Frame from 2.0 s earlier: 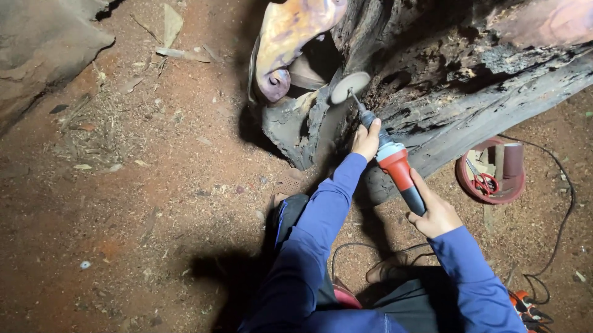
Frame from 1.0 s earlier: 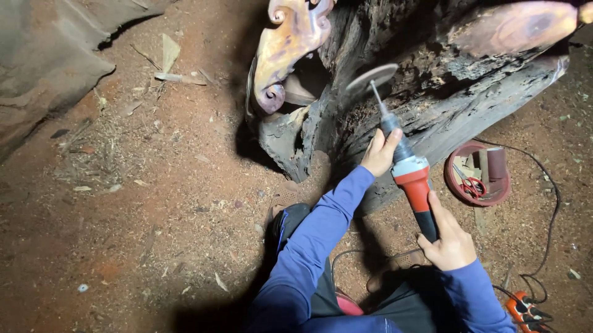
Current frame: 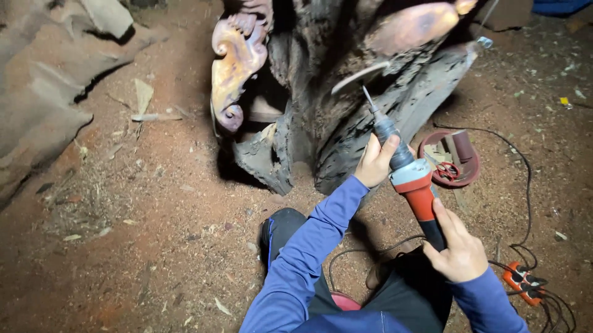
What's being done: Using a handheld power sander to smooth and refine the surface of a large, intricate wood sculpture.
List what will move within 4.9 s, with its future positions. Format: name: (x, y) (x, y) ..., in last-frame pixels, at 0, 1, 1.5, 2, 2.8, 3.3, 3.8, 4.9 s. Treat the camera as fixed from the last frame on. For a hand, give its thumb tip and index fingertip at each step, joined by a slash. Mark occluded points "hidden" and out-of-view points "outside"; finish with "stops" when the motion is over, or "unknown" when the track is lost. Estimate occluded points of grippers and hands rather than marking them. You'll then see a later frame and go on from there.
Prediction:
red and black power sander with disc: (408, 171) (390, 142) (378, 99) (364, 149) (358, 177) (352, 173) (348, 173) (360, 184)
left hand: (396, 136)/(400, 138) (381, 106)/(375, 105) (358, 55)/(343, 68) (357, 111)/(344, 122) (347, 151)/(336, 159) (356, 153)/(339, 156) (346, 158)/(334, 167) (368, 167)/(351, 169)
right hand: (426, 245)/(437, 200) (423, 215)/(421, 163) (411, 181)/(410, 126) (397, 211)/(388, 165) (382, 238)/(382, 195) (361, 231)/(370, 189) (366, 226)/(364, 186) (376, 246)/(379, 204)

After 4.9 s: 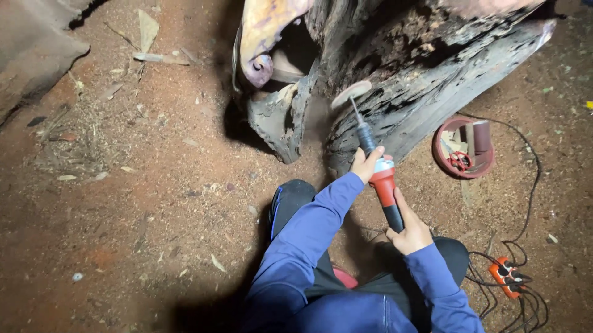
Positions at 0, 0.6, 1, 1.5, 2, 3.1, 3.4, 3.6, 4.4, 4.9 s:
red and black power sander with disc: (379, 164) (388, 166) (390, 174) (376, 175) (383, 172) (397, 166) (405, 170) (417, 169) (442, 169) (438, 177)
left hand: (392, 146)/(369, 146) (402, 149)/(393, 151) (403, 158)/(397, 160) (387, 160)/(366, 161) (394, 158)/(376, 157) (412, 151)/(406, 151) (419, 155)/(419, 156) (428, 155)/(424, 152) (458, 153)/(453, 151) (434, 152)/(434, 156)
right hand: (386, 229)/(396, 187) (391, 233)/(405, 189) (394, 238)/(406, 196) (389, 234)/(396, 194) (401, 228)/(403, 191) (406, 231)/(416, 191) (415, 239)/(425, 197) (425, 239)/(438, 197) (458, 239)/(466, 194) (483, 243)/(477, 197)

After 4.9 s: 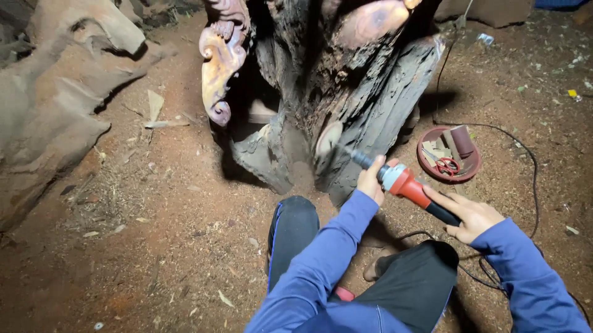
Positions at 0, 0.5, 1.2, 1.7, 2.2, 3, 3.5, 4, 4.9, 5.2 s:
red and black power sander with disc: (391, 176) (398, 161) (392, 170) (363, 167) (357, 169) (369, 160) (374, 154) (395, 153) (361, 167) (358, 150)
left hand: (381, 155)/(384, 159) (391, 139)/(391, 144) (389, 146)/(389, 150) (361, 144)/(364, 149) (355, 144)/(359, 150) (364, 137)/(372, 141) (375, 128)/(380, 134) (395, 127)/(399, 132) (346, 139)/(353, 144) (355, 119)/(354, 128)
right hand: (447, 229)/(428, 187) (445, 222)/(431, 176) (436, 227)/(423, 184) (392, 227)/(389, 187) (379, 228)/(381, 188) (396, 225)/(398, 183) (400, 220)/(403, 176) (419, 221)/(423, 177) (387, 228)/(387, 185) (381, 213)/(382, 171)

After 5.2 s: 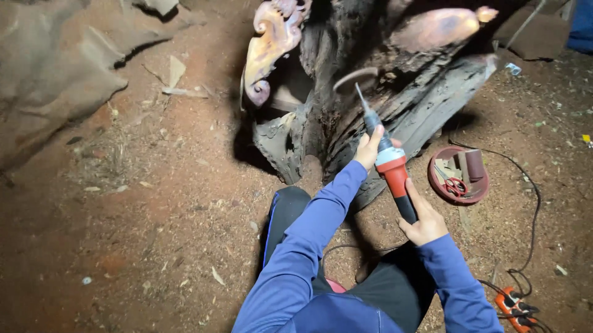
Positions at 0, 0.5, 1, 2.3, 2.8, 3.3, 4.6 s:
red and black power sander with disc: (388, 155) (346, 198) (345, 237) (391, 192) (407, 185) (455, 147) (423, 228)
left hand: (395, 124)/(387, 132) (337, 173)/(343, 185) (344, 206)/(347, 222) (392, 170)/(391, 175) (403, 160)/(406, 162) (473, 120)/(468, 126) (298, 186)/(296, 189)
right hand: (398, 222)/(408, 181) (360, 258)/(372, 220) outside/(365, 327) (404, 240)/(408, 204) (418, 238)/(428, 197) (452, 211)/(479, 163) (406, 286)/(413, 259)

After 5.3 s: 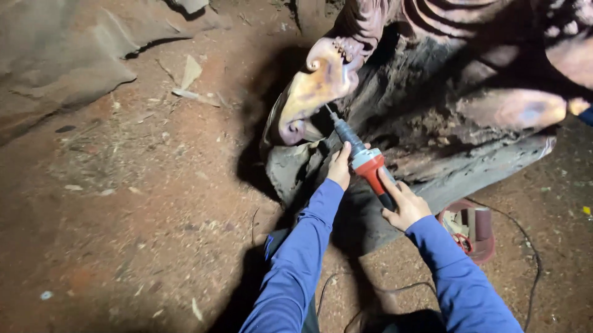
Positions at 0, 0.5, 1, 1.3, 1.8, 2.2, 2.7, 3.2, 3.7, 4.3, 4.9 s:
red and black power sander with disc: (364, 157) (361, 157) (366, 163) (367, 166) (362, 189) (344, 195) (334, 203) (360, 179) (357, 177) (353, 177) (363, 172)
left hand: (360, 133)/(357, 140) (354, 131)/(344, 142) (364, 140)/(360, 145) (356, 148)/(347, 155) (361, 167)/(350, 174) (342, 174)/(331, 182) (334, 177)/(324, 186) (360, 155)/(348, 166) (357, 154)/(344, 167) (353, 153)/(344, 166) (361, 150)/(362, 156)
right hand: (383, 213)/(381, 172) (378, 212)/(378, 170) (380, 216)/(384, 173) (384, 218)/(384, 175) (369, 245)/(377, 202) (351, 250)/(358, 206) (342, 258)/(347, 214) (370, 232)/(373, 190) (365, 230)/(369, 188) (355, 227)/(363, 188) (374, 229)/(377, 186)

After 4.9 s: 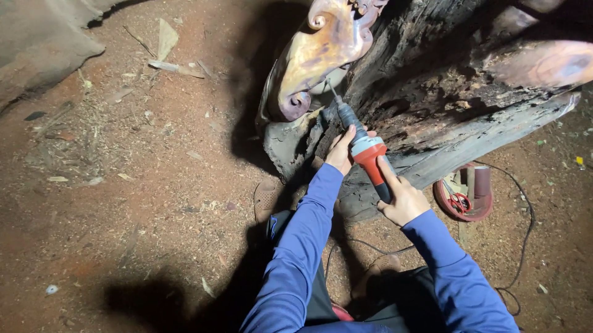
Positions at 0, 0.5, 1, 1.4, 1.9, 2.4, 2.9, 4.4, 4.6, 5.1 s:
red and black power sander with disc: (365, 144) (372, 149) (387, 143) (387, 121) (411, 135) (420, 141) (379, 153) (378, 174) (372, 178) (375, 177)
left hand: (363, 121)/(362, 127) (370, 122)/(361, 129) (386, 112)/(373, 120) (380, 97)/(384, 100) (407, 101)/(393, 107) (428, 108)/(398, 114) (380, 128)/(362, 136) (372, 150)/(360, 161) (364, 155)/(354, 166) (374, 152)/(364, 162)
right hand: (379, 205)/(380, 159) (391, 209)/(389, 162) (407, 205)/(405, 156) (412, 185)/(407, 136) (431, 202)/(430, 150) (435, 209)/(436, 159) (399, 211)/(398, 167) (401, 233)/(398, 196) (397, 234)/(391, 196) (399, 234)/(394, 197)

